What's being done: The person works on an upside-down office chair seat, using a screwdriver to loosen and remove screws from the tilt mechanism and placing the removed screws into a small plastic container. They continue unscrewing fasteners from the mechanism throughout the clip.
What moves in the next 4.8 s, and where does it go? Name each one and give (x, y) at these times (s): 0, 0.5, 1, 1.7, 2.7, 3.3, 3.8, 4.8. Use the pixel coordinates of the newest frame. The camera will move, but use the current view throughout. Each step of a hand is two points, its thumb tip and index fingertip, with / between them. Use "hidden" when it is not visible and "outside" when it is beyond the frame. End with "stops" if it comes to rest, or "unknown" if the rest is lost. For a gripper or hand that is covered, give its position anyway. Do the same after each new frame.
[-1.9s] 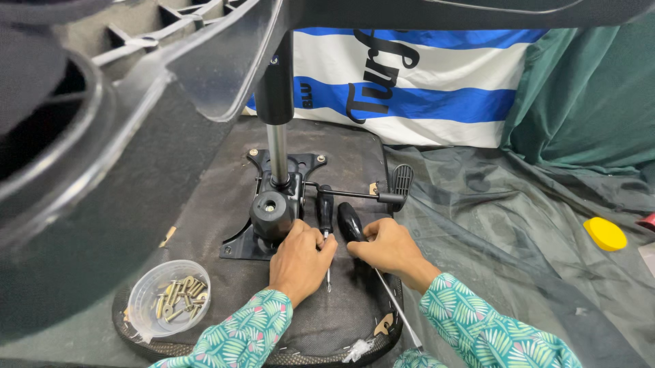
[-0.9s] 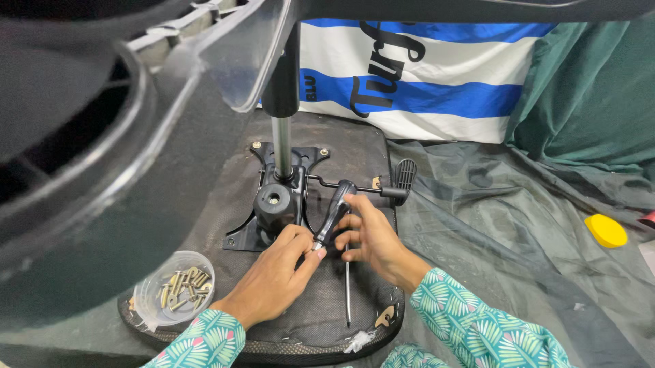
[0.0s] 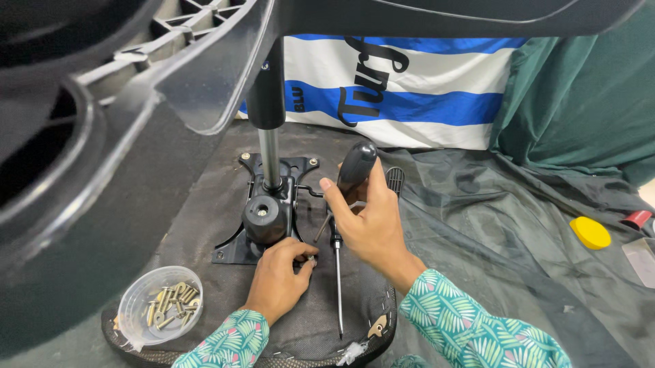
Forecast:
short black-handled screwdriver: (344, 190) (325, 202) (322, 212) (320, 209) (353, 192) (334, 237) (334, 241) (338, 234)
right hand: (324, 182)/(344, 169) (303, 203)/(316, 188) (303, 214)/(314, 195) (302, 222)/(307, 208) (339, 187)/(345, 194) (316, 250)/(328, 254) (318, 252)/(332, 259) (326, 242)/(337, 248)

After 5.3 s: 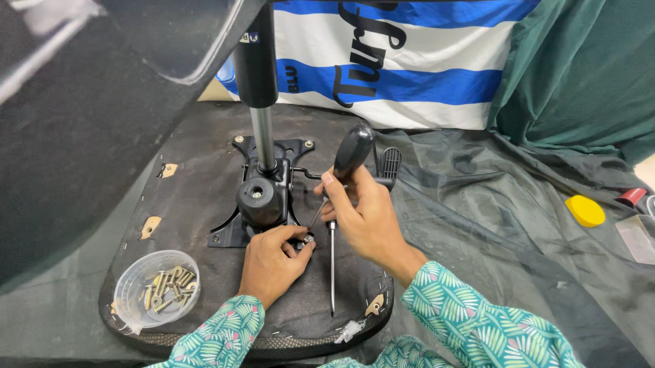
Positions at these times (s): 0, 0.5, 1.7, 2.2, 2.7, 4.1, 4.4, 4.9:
short black-handled screwdriver: (339, 178) (337, 191) (309, 203) (320, 200) (309, 205) (352, 246) (350, 246) (344, 259)
long black-handled screwdriver: (333, 232) (333, 232) (333, 232) (333, 232) (333, 232) (328, 237) (317, 255) (325, 256)
left hand: (312, 245)/(306, 232) (313, 243)/(308, 233) (314, 243)/(304, 238) (314, 244)/(306, 239) (315, 242)/(306, 238) (331, 277)/(312, 271) (310, 299)/(285, 304) (309, 300)/(281, 301)
right hand: (328, 179)/(327, 178) (323, 196)/(322, 196) (301, 213)/(303, 196) (297, 204)/(315, 183) (298, 207)/(313, 199) (340, 250)/(363, 231) (343, 239)/(362, 224) (331, 206)/(332, 226)

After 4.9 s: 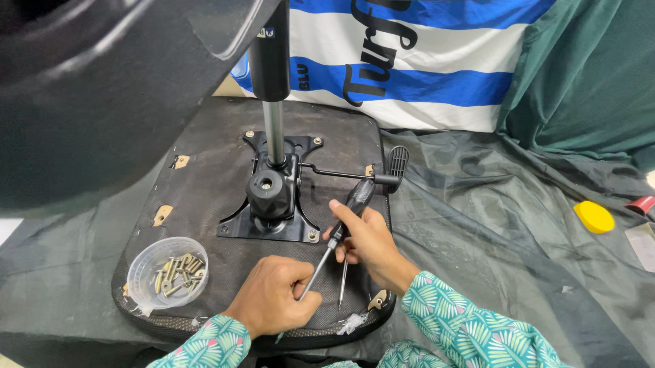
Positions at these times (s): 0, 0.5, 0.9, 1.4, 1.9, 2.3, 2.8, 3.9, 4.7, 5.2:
long black-handled screwdriver: (331, 246) (363, 189) (349, 183) (337, 177) (322, 168) (324, 176) (326, 168) (339, 170) (357, 161) (333, 207)
left hand: (313, 291)/(286, 291) (326, 239)/(316, 221) (319, 237)/(312, 226) (318, 231)/(311, 227) (317, 233)/(311, 231) (316, 231)/(309, 227) (317, 234)/(311, 230) (317, 236)/(313, 230) (319, 234)/(312, 229) (315, 237)/(304, 234)
right hand: (337, 201)/(338, 220) (363, 157)/(378, 156) (338, 169)/(357, 162) (322, 182)/(332, 160) (307, 179)/(317, 169) (298, 179)/(319, 168) (303, 177)/(320, 169) (311, 174)/(331, 166) (338, 157)/(348, 158) (318, 223)/(334, 225)

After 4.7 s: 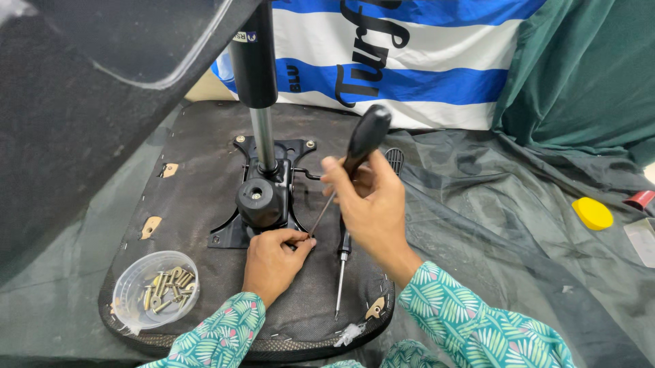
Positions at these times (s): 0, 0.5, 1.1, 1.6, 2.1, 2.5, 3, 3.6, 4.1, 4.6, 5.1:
long black-handled screwdriver: (348, 169) (327, 214) (322, 228) (323, 229) (327, 223) (327, 226) (327, 227) (329, 222) (332, 165) (320, 171) (311, 174)
right hand: (330, 163)/(340, 164) (312, 229)/(329, 231) (315, 238)/(327, 242) (314, 238)/(329, 245) (310, 233)/(330, 243) (316, 236)/(332, 244) (319, 236)/(336, 242) (315, 232)/(334, 238) (315, 164)/(320, 165) (300, 170)/(307, 169) (301, 187)/(298, 176)

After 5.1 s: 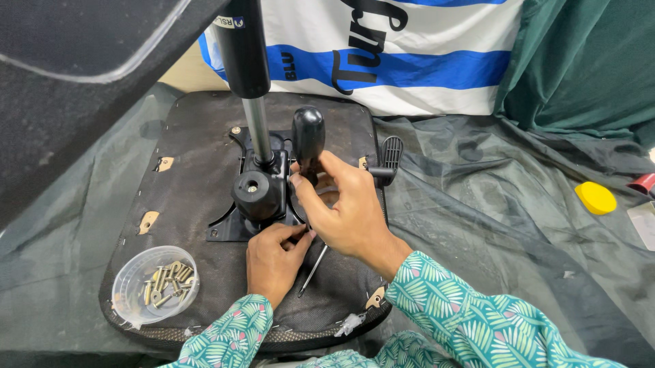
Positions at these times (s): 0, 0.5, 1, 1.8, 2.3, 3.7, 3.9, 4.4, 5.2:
long black-handled screwdriver: (308, 167) (306, 167) (310, 167) (319, 166) (307, 166) (315, 169) (314, 170) (308, 176) (341, 186)
right hand: (298, 181)/(295, 169) (293, 181)/(298, 171) (290, 178)/(317, 179) (297, 175)/(303, 158) (299, 186)/(309, 174) (298, 184)/(314, 166) (296, 185)/(302, 166) (295, 190)/(312, 181) (320, 194)/(339, 200)

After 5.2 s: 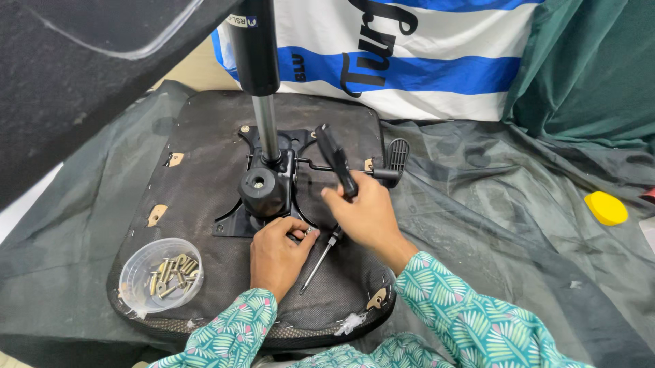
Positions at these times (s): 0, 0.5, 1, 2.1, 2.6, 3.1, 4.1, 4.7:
long black-handled screwdriver: (347, 184) (321, 214) (325, 219) (342, 162) (350, 149) (331, 160) (315, 167) (310, 172)
left hand: (315, 233)/(306, 232) (314, 232)/(310, 224) (313, 234)/(312, 226) (313, 234)/(311, 227) (313, 235)/(304, 217) (314, 232)/(307, 227) stops
right hand: (326, 191)/(344, 198) (320, 228)/(321, 222) (323, 229)/(320, 225) (331, 154)/(334, 165) (340, 144)/(333, 150) (313, 163)/(319, 162) (303, 182)/(298, 171) (301, 189)/(298, 176)

